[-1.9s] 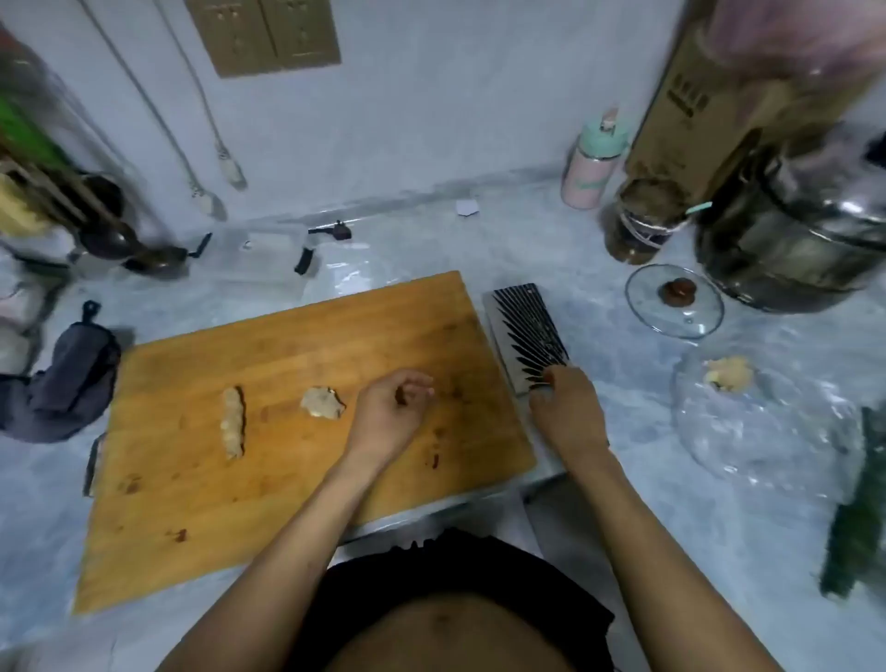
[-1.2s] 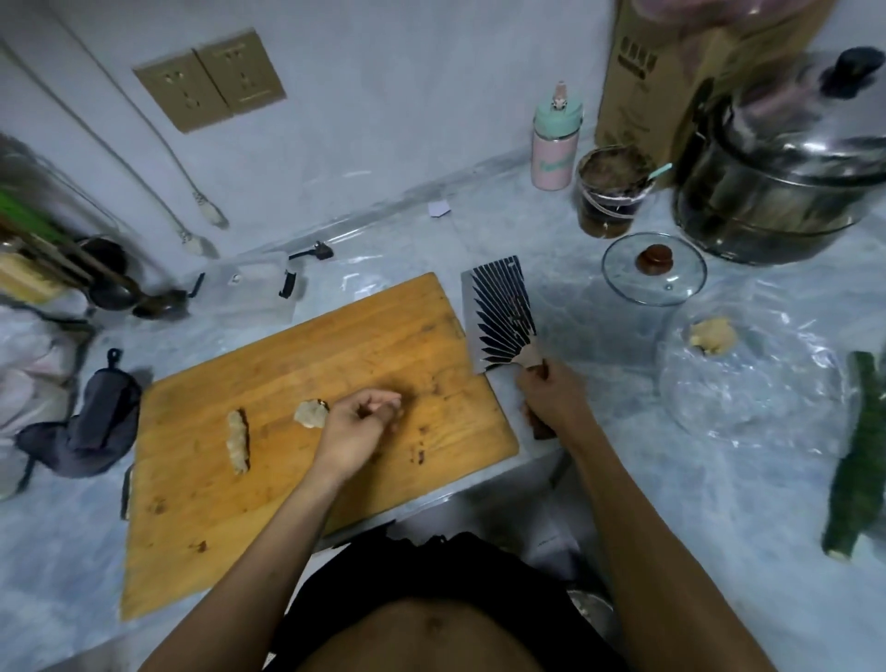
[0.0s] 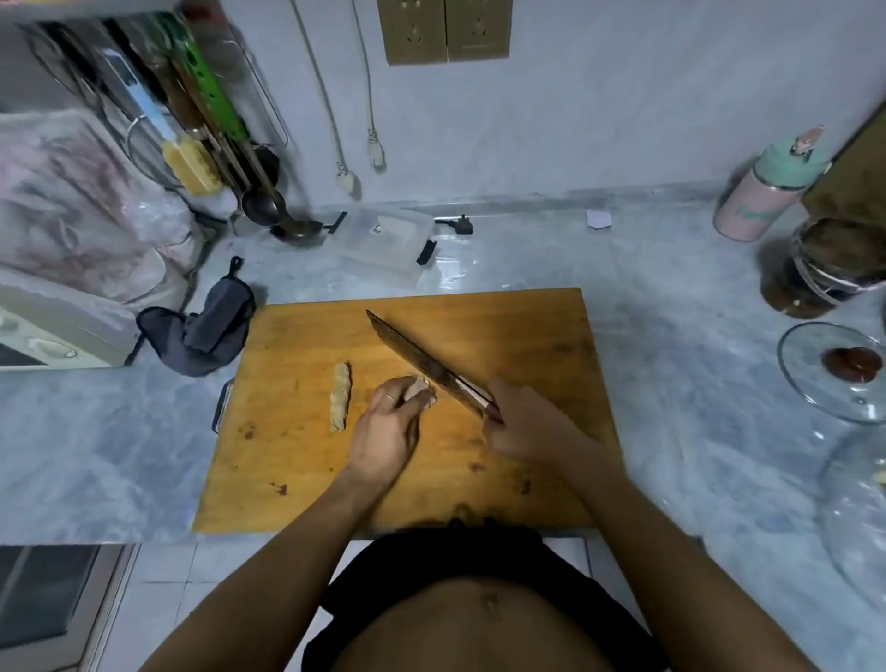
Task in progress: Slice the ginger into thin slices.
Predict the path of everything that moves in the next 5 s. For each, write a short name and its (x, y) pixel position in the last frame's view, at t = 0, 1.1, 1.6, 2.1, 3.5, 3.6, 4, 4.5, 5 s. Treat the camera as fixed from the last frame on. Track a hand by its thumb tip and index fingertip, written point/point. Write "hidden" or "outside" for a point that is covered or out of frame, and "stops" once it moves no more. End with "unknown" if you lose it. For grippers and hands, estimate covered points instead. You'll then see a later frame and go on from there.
cleaver with striped blade: (426, 363) (417, 373) (411, 367) (413, 371) (441, 381) (441, 382) (426, 371) (416, 367) (464, 368)
right hand: (485, 422)/(489, 415) (460, 398)/(484, 452) (451, 391)/(468, 449) (454, 399)/(467, 454) (479, 394)/(506, 450) (480, 395)/(506, 454) (464, 384)/(494, 439) (453, 389)/(479, 444) (494, 387)/(508, 451)

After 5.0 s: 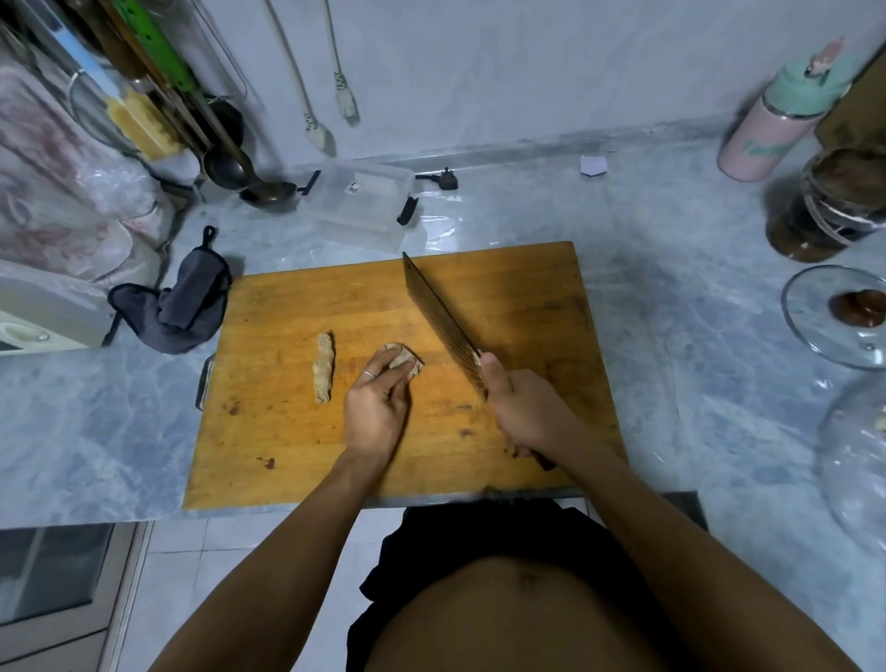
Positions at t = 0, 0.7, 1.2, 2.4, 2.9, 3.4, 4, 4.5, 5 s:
cleaver with striped blade: (448, 330) (485, 345) (437, 361) (417, 349) (405, 346) (400, 348) (483, 343) (481, 350) (527, 330)
short knobby ginger piece: (403, 359) (411, 362) (412, 368) stops
small ginger trimmings: (433, 334) (433, 334) (433, 334) (433, 334) (433, 334) (433, 334) hidden hidden (487, 341)
left hand: (395, 383)/(410, 366) (414, 372)/(404, 353) (413, 383)/(409, 369) (424, 392)/(413, 371) (425, 387)/(415, 370) (421, 388)/(412, 370) (415, 394)/(411, 369) (436, 381)/(439, 355) (462, 384)/(476, 335)
right hand: (481, 349)/(497, 414) (514, 361)/(522, 421) (478, 379)/(502, 448) (457, 366)/(489, 443) (444, 372)/(462, 432) (440, 377)/(446, 428) (515, 365)/(523, 433) (522, 368)/(522, 436) (573, 347)/(560, 418)

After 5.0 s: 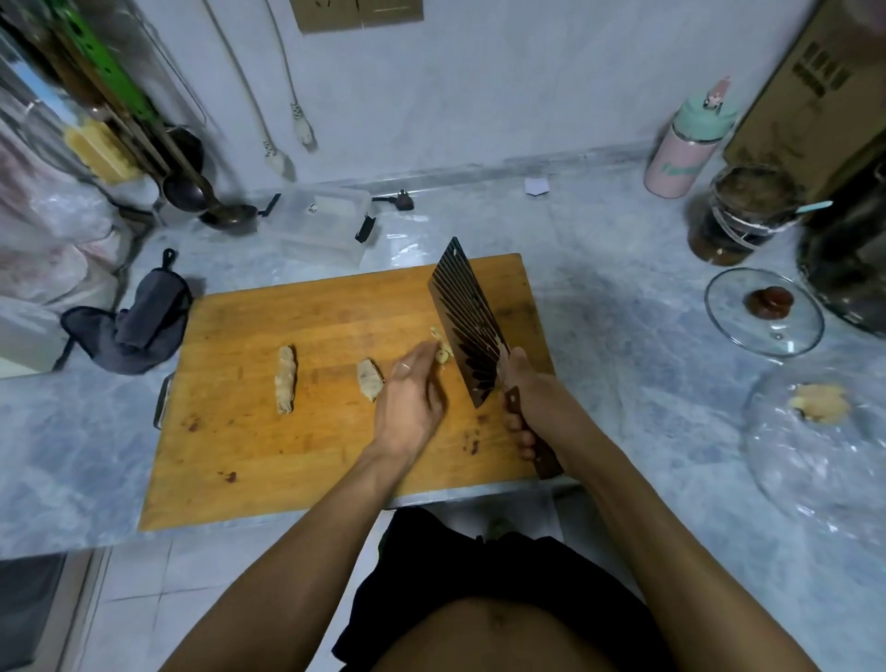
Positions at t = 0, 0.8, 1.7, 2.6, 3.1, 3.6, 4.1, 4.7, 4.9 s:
cleaver with striped blade: (471, 327) (405, 365) (382, 358) (376, 361) (363, 358) (355, 362) (352, 356) (347, 351) (357, 354)
left hand: (419, 386)/(430, 339) (373, 399)/(368, 380) (349, 388)/(351, 374) (363, 380)/(360, 368) (376, 392)/(368, 378) stops
right hand: (513, 340)/(504, 405) (439, 378)/(453, 435) (428, 383)/(444, 432) (422, 379)/(439, 432) (411, 381)/(427, 437) (404, 393)/(428, 444) (400, 384)/(422, 436) (389, 376)/(415, 428) (400, 374)/(424, 430)

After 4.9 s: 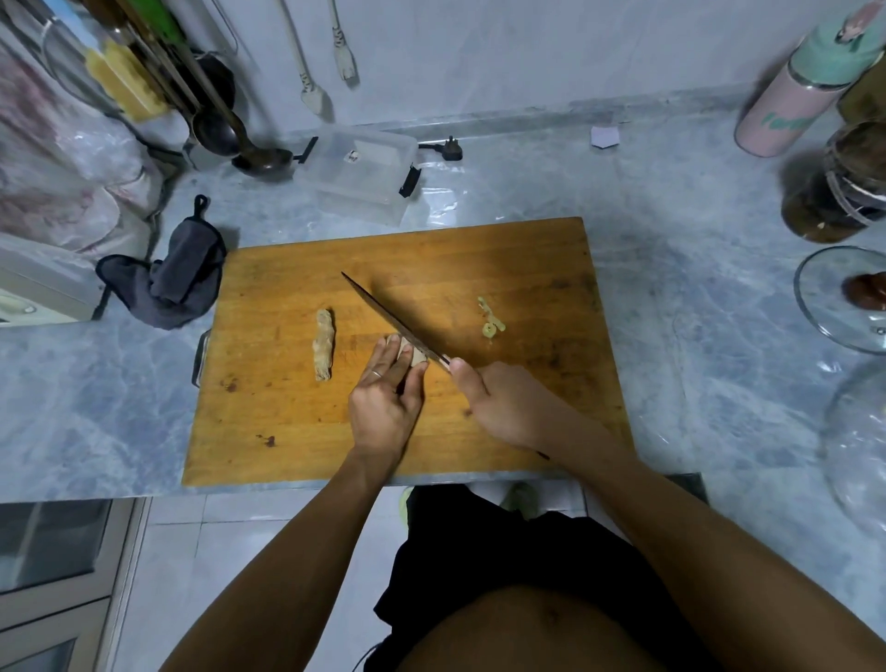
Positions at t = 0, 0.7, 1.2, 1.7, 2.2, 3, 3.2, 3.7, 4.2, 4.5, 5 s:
cleaver with striped blade: (404, 328) (457, 334) (442, 344) (411, 351) (401, 340) (381, 320) (377, 314) (373, 312) (400, 305) (451, 315) (471, 326)
left hand: (416, 367)/(405, 351) (407, 378)/(402, 355) (417, 370)/(404, 350) (397, 357)/(407, 341) (392, 351)/(408, 335) (392, 354)/(409, 339) (391, 352)/(408, 338) (399, 354)/(414, 341) (409, 373)/(411, 353) (406, 383)/(412, 361) (410, 385)/(409, 345)
right hand: (451, 354)/(473, 415) (498, 364)/(503, 428) (480, 376)/(488, 440) (473, 390)/(475, 429) (463, 374)/(475, 422) (438, 356)/(464, 405) (433, 351)/(459, 399) (430, 348)/(437, 385) (442, 334)/(455, 395) (487, 347)/(498, 405) (505, 347)/(511, 412)

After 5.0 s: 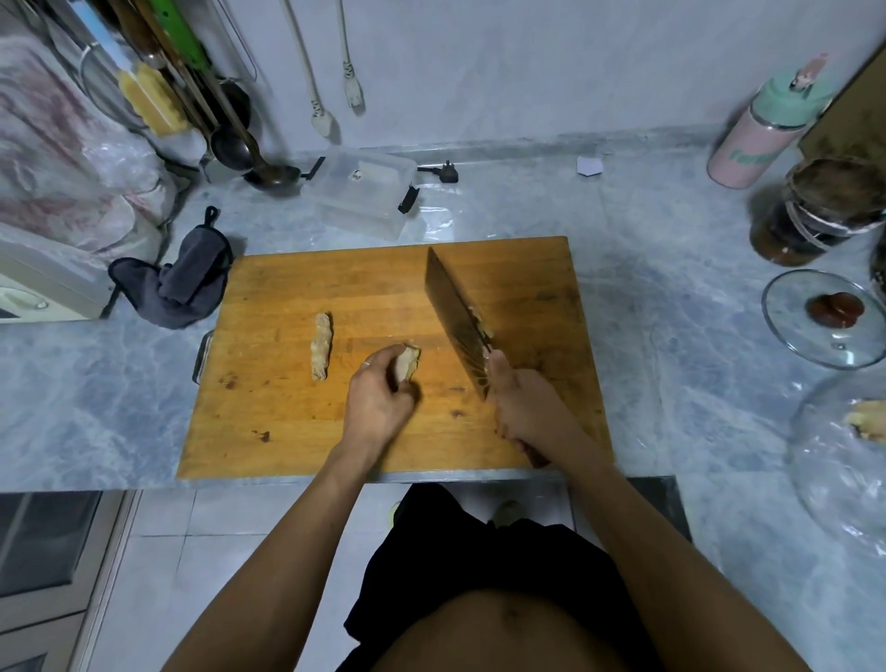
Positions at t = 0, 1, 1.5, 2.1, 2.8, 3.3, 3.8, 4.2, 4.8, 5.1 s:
cleaver with striped blade: (460, 326) (425, 341) (408, 342) (404, 338) (436, 330) (438, 334) (443, 345) (397, 354) (380, 336) (387, 344)
short knobby ginger piece: (406, 364) (402, 356) (401, 355) (401, 355) (400, 358) (402, 359) (380, 366) (388, 375) (391, 364) (391, 362)
left hand: (401, 385)/(402, 347) (394, 378)/(405, 357) (403, 376)/(406, 359) (403, 379)/(407, 361) (393, 380)/(403, 356) (391, 374)/(402, 353) (381, 373)/(376, 351) (370, 384)/(375, 361) (383, 371)/(384, 350) (378, 370)/(384, 351)
right hand: (490, 345)/(495, 408) (465, 366)/(476, 424) (458, 372)/(473, 431) (448, 367)/(459, 423) (475, 356)/(473, 416) (476, 359)/(479, 419) (472, 377)/(477, 435) (431, 390)/(442, 446) (416, 369)/(430, 424) (430, 387)/(447, 441)

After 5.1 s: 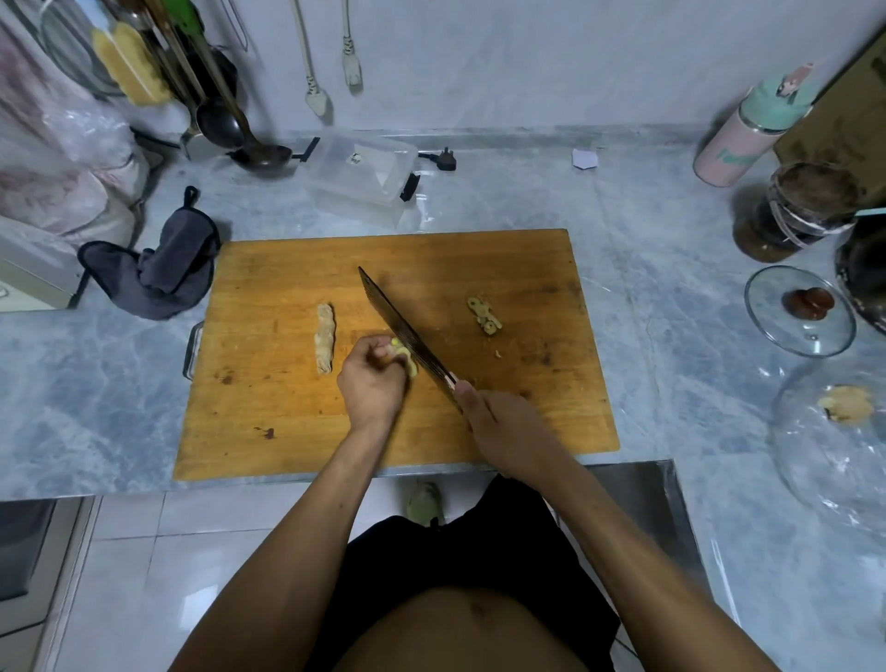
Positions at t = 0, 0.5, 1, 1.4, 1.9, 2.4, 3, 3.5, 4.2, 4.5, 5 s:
cleaver with striped blade: (411, 338) (415, 342) (419, 342) (411, 337) (406, 329) (406, 332) (436, 335) (430, 333) (414, 333) (414, 322) (404, 319)
short knobby ginger piece: (401, 355) (402, 355) (402, 355) (402, 354) (400, 354) (399, 358) (381, 360) (384, 339) (395, 338) (404, 348) (404, 343)
left hand: (389, 363)/(394, 343) (392, 361)/(396, 343) (391, 358)/(394, 342) (391, 358)/(392, 342) (393, 356)/(391, 340) (386, 369)/(388, 346) (380, 366)/(378, 338) (378, 345)/(363, 338) (402, 343)/(388, 329) (397, 363)/(398, 342) (410, 355)/(403, 338)
right hand: (459, 382)/(472, 434) (465, 387)/(467, 439) (464, 386)/(469, 441) (452, 375)/(465, 434) (447, 365)/(463, 426) (446, 368)/(452, 427) (470, 370)/(481, 429) (468, 369)/(475, 423) (451, 365)/(456, 426) (451, 350)/(472, 408) (447, 344)/(470, 407)

